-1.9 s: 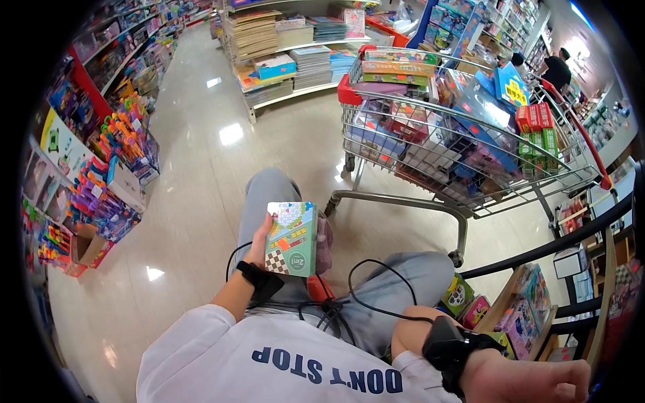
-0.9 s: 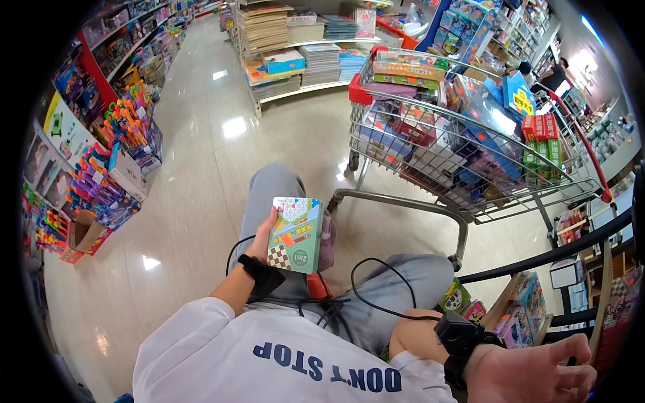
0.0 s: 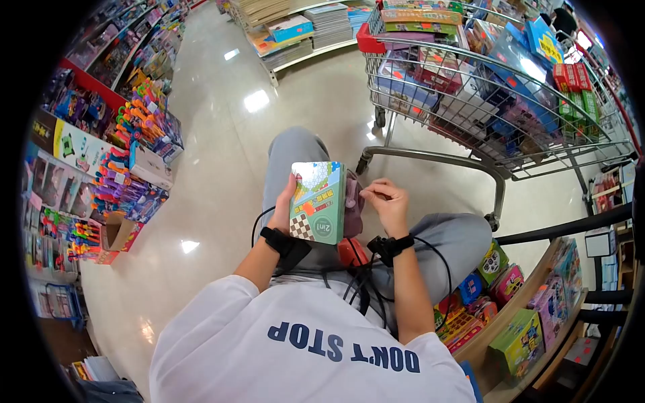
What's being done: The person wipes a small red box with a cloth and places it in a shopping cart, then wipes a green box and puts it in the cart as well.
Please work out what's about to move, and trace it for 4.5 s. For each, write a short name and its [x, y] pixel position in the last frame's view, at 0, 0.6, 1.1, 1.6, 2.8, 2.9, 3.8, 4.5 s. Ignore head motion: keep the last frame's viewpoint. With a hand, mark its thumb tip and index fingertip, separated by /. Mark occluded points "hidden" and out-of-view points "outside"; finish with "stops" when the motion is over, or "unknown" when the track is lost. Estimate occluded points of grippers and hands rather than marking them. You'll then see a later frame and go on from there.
green board game box: [316, 203] [320, 204] [340, 200] [343, 201] [328, 195] [331, 199] [401, 173] hidden
purple cloth: [353, 205] [354, 208] [383, 198] [374, 201] [353, 225] [363, 215] [420, 207] [432, 163]
left hand: [289, 173]/[322, 177] [295, 175]/[325, 181] [320, 178]/[342, 183] [314, 182]/[346, 189] [316, 181]/[335, 182] [314, 180]/[331, 181] [414, 167]/[424, 171] [454, 158]/[461, 170]
right hand: [364, 194]/[366, 191] [345, 208]/[349, 182] [378, 194]/[389, 185] [366, 201]/[373, 186] [353, 225]/[351, 214] [363, 216]/[366, 205] [436, 182]/[438, 172] [439, 169]/[456, 162]

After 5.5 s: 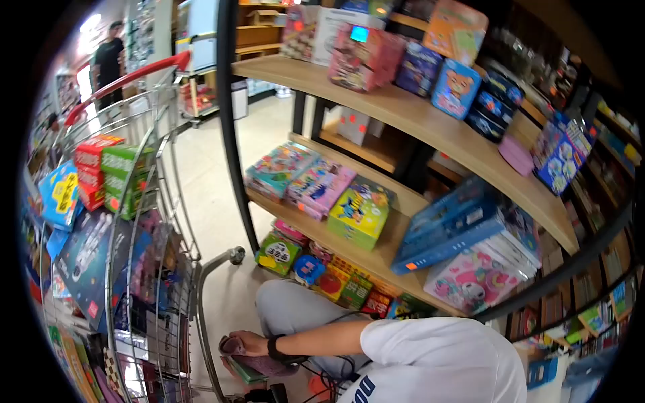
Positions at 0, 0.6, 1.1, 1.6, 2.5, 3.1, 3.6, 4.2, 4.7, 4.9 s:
green board game box: [243, 369] [252, 376] [241, 392] [246, 399] [245, 390] [240, 401] outside outside outside outside
purple cloth: [257, 360] [255, 366] [242, 379] [244, 385] [257, 380] [256, 383] [261, 400] [282, 399] stops
left hand: [217, 345]/[227, 332] [231, 361]/[242, 348] [221, 384]/[231, 368] [226, 388]/[234, 374] [223, 386]/[231, 367] [219, 400]/[227, 382] outside/[240, 395] outside outside outside
right hand: [228, 338]/[227, 340] [237, 355]/[239, 348] [229, 375]/[232, 367] [232, 379]/[233, 371] [238, 373]/[236, 366] [234, 379]/[228, 372] [246, 399]/[230, 392] [267, 398]/[257, 397] [262, 393]/[250, 386] [262, 392]/[251, 389]

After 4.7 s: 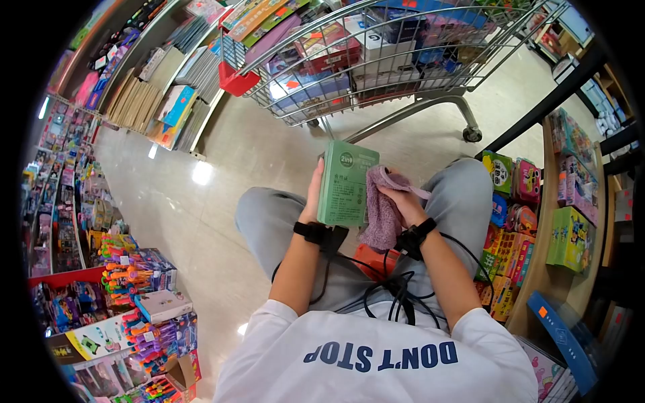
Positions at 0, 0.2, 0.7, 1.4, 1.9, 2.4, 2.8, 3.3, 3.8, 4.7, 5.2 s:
green board game box: [347, 184] [348, 183] [357, 186] [356, 200] [348, 191] [355, 185] [351, 172] [360, 177] [337, 168] [359, 182] [363, 190]
purple cloth: [384, 207] [385, 207] [389, 209] [386, 196] [384, 197] [390, 200] [383, 194] [387, 194] [365, 214] [396, 191] [399, 191]
left hand: [316, 159]/[345, 159] [319, 159]/[342, 164] [333, 163]/[352, 168] [344, 171]/[369, 173] [321, 165]/[360, 158] [326, 156]/[355, 159] [356, 180]/[350, 165] [349, 183]/[352, 168] [324, 165]/[334, 161] [347, 169]/[353, 167] [352, 175]/[358, 173]
right hand: [380, 182]/[380, 170] [383, 181]/[379, 170] [386, 177]/[376, 172] [383, 181]/[387, 168] [382, 180]/[387, 165] [391, 170]/[385, 165] [391, 168]/[389, 161] [390, 166]/[394, 158] [353, 202]/[358, 191] [391, 172]/[392, 164] [390, 174]/[389, 168]

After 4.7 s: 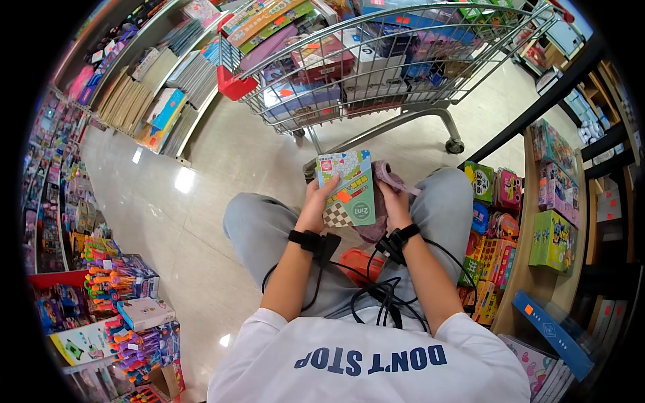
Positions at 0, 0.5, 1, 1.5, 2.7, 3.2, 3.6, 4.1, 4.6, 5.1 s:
green board game box: [347, 188] [351, 197] [346, 189] [346, 188] [361, 196] [366, 194] [370, 192] [374, 190] [419, 167] [569, 241]
purple cloth: [382, 198] [384, 198] [380, 198] [379, 197] [379, 195] [383, 189] [385, 185] [388, 181] [361, 217] [361, 205]
left hand: [336, 176]/[342, 174] [340, 182]/[346, 181] [334, 175]/[341, 174] [335, 176]/[341, 174] [340, 192]/[352, 191] unknown

